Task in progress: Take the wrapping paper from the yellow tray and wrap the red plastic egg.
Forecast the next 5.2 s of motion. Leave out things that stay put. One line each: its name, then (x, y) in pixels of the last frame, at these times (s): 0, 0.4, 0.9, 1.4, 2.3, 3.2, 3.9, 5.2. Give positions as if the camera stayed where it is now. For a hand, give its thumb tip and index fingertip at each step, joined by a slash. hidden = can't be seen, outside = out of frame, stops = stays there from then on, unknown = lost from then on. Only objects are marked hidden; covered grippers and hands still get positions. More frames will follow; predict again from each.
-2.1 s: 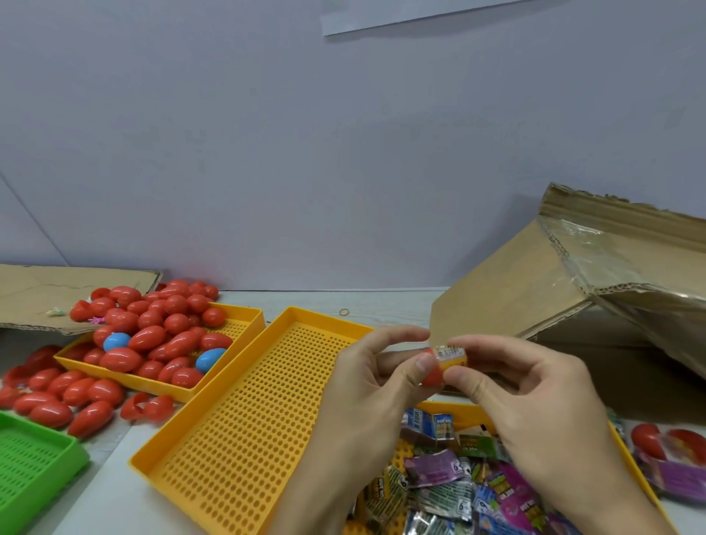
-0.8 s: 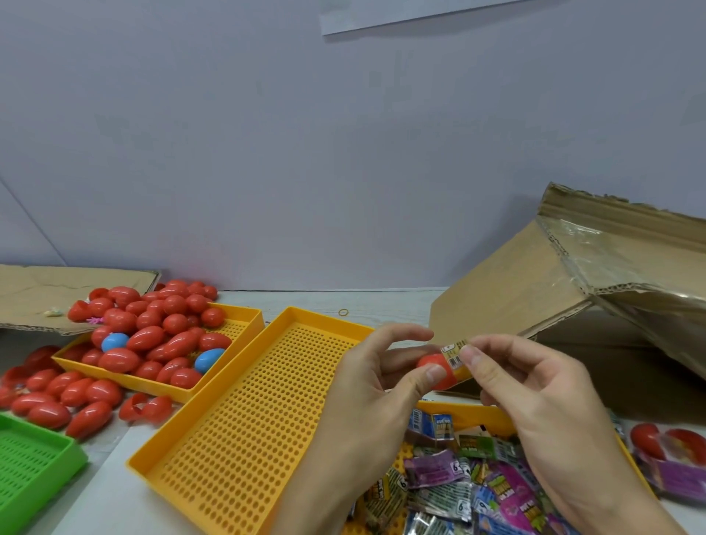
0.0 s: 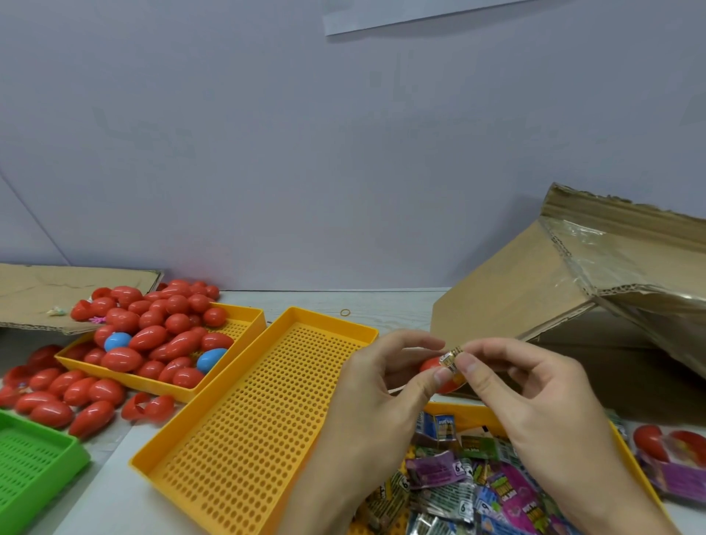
red plastic egg: (440, 374) (435, 361) (434, 359) (430, 363) (436, 361) (429, 368) (443, 364) (452, 345)
yellow printed wrapper: (453, 362) (454, 350) (449, 346) (446, 350) (434, 357) (435, 355) (446, 355) (453, 340)
left hand: (454, 369)/(453, 347) (444, 354)/(450, 349) (452, 351)/(442, 346) (455, 352)/(455, 338) (445, 354)/(460, 361) (422, 326)/(472, 373) (435, 333)/(468, 355) (449, 342)/(447, 338)
right hand: (467, 363)/(451, 345) (447, 374)/(444, 340) (428, 383)/(438, 336) (422, 395)/(437, 340) (426, 398)/(433, 327) (412, 403)/(422, 332) (427, 391)/(431, 337) (445, 369)/(439, 312)

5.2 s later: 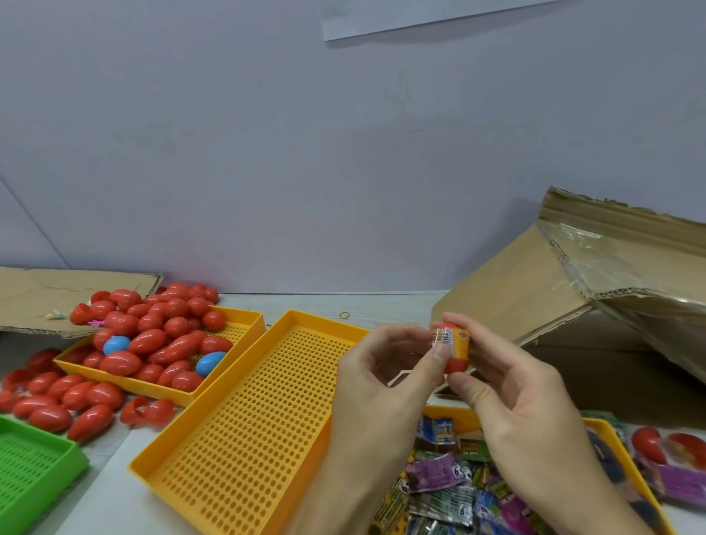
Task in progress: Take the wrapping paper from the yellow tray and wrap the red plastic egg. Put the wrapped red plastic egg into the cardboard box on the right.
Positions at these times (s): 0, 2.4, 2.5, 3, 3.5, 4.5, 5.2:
red plastic egg: (216, 345) (216, 345) (216, 345) (218, 328) (259, 305) (454, 353) (451, 353)
left hand: (448, 346)/(446, 342) (420, 291)/(427, 290) (342, 309)/(351, 310) (218, 341)/(232, 333) (262, 313)/(265, 295) (464, 376)/(452, 336) (477, 371)/(474, 348)
right hand: (444, 372)/(438, 316) (429, 370)/(419, 355) (431, 373)/(416, 358) (431, 375)/(417, 359) (433, 371)/(419, 354) (468, 362)/(451, 335) (471, 361)/(449, 327)

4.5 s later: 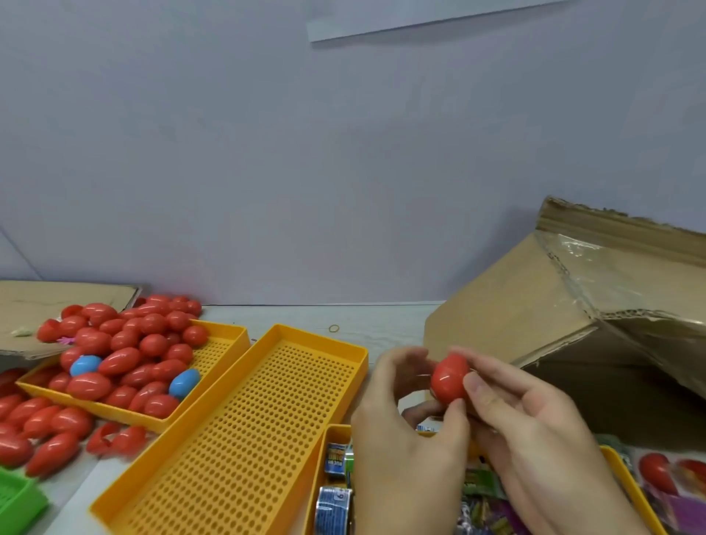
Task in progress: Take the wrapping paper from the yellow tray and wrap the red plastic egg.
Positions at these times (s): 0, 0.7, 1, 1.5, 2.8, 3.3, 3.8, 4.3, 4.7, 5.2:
red plastic egg: (450, 378) (446, 385) (434, 389) (423, 399) (366, 396) (386, 408) (399, 436) (396, 429) (393, 424) (397, 423)
green printed wrapper: (481, 482) (481, 482) (481, 482) (481, 482) (469, 481) (466, 424) (466, 414) (460, 407) (453, 398) (443, 375)
left hand: (460, 401)/(447, 359) (474, 397)/(471, 373) (461, 386)/(461, 359) (455, 381)/(439, 366) (371, 370)/(386, 363) (407, 382)/(393, 371) (461, 389)/(466, 401) (455, 381)/(459, 401) (445, 373)/(450, 401) (447, 372)/(454, 395)
right hand: (464, 386)/(446, 355) (468, 388)/(444, 348) (460, 392)/(443, 345) (447, 396)/(432, 357) (464, 460)/(462, 472) (462, 388)/(451, 389) (467, 380)/(458, 365) (470, 381)/(461, 366) (468, 381)/(450, 382) (491, 377)/(452, 379)

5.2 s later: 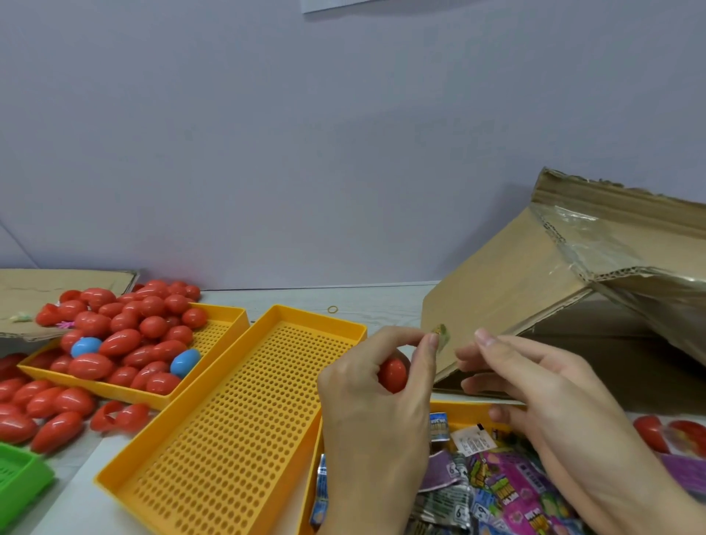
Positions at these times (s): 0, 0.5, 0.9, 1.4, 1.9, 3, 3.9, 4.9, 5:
red plastic egg: (394, 372) (399, 375) (404, 378) (403, 378) (413, 382) (394, 374) (395, 375) (409, 362) (416, 358)
green printed wrapper: (440, 336) (441, 344) (447, 364) (442, 352) (464, 364) (447, 359) (450, 366) (470, 350) (472, 348)
left hand: (444, 336)/(451, 356) (439, 338)/(445, 353) (447, 347)/(455, 361) (444, 350)/(450, 366) (454, 358)/(465, 362) (451, 338)/(454, 344) (447, 344)/(460, 348) (433, 342)/(419, 333) (439, 339)/(433, 334)
right hand: (487, 338)/(449, 345) (470, 345)/(444, 330) (466, 357)/(453, 319) (470, 358)/(460, 310) (478, 344)/(458, 314) (470, 367)/(458, 323) (471, 348)/(443, 347) (485, 323)/(476, 325) (489, 322)/(479, 320)

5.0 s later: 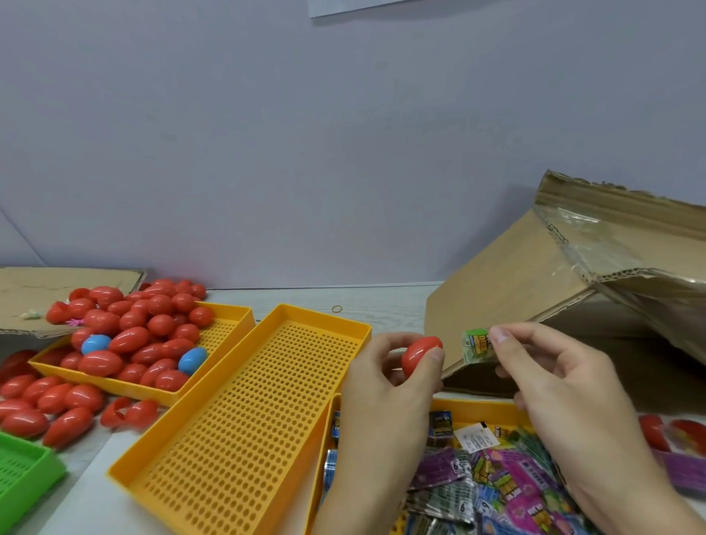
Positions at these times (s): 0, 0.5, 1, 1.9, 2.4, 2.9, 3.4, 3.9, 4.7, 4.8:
red plastic egg: (421, 356) (440, 355) (437, 360) (445, 350) (443, 345) (454, 353) (450, 350) (447, 349) (438, 348) (435, 346)
green printed wrapper: (478, 346) (467, 347) (460, 350) (469, 341) (468, 333) (477, 346) (474, 344) (468, 344) (459, 339) (455, 335)
left hand: (445, 338)/(438, 333) (471, 361)/(451, 336) (470, 360)/(456, 337) (469, 351)/(451, 320) (472, 354)/(453, 321) (478, 367)/(471, 334) (472, 356)/(467, 327) (467, 359)/(466, 328) (466, 344)/(472, 335) (459, 340)/(464, 332)
right hand: (493, 321)/(484, 320) (482, 331)/(467, 343) (483, 338)/(463, 342) (471, 344)/(468, 330) (476, 354)/(471, 330) (487, 338)/(468, 334) (488, 336)/(473, 315) (486, 341)/(470, 314) (475, 345)/(464, 317) (458, 355)/(460, 324)

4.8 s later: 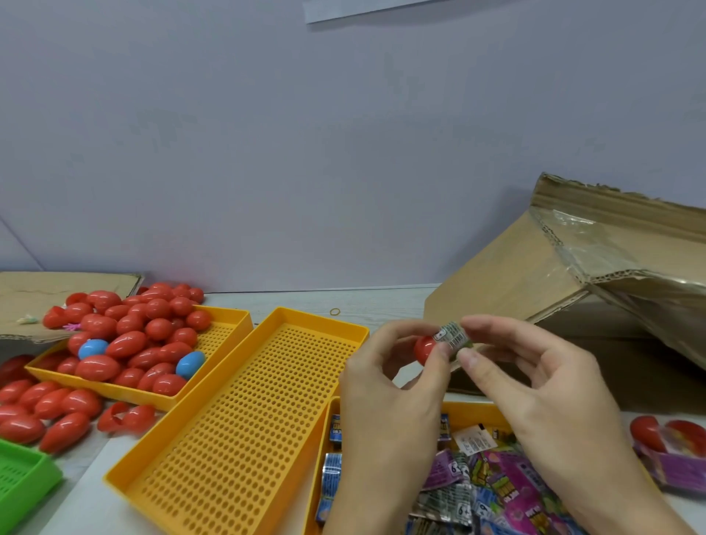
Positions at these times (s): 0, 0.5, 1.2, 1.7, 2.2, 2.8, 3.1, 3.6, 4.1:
left hand: (456, 343)/(461, 335) (468, 347)/(459, 340) (466, 347)/(459, 327) (466, 343)/(454, 328) (468, 338)/(449, 328) (472, 340)/(445, 329) (467, 343)/(451, 328) (471, 341)/(447, 326) (467, 347)/(455, 331)
right hand: (455, 358)/(457, 327) (419, 376)/(459, 301) (422, 390)/(445, 314) (431, 388)/(445, 315) (419, 383)/(448, 316) (418, 388)/(454, 314) (416, 390)/(451, 323) (415, 388)/(457, 307) (431, 390)/(448, 318)

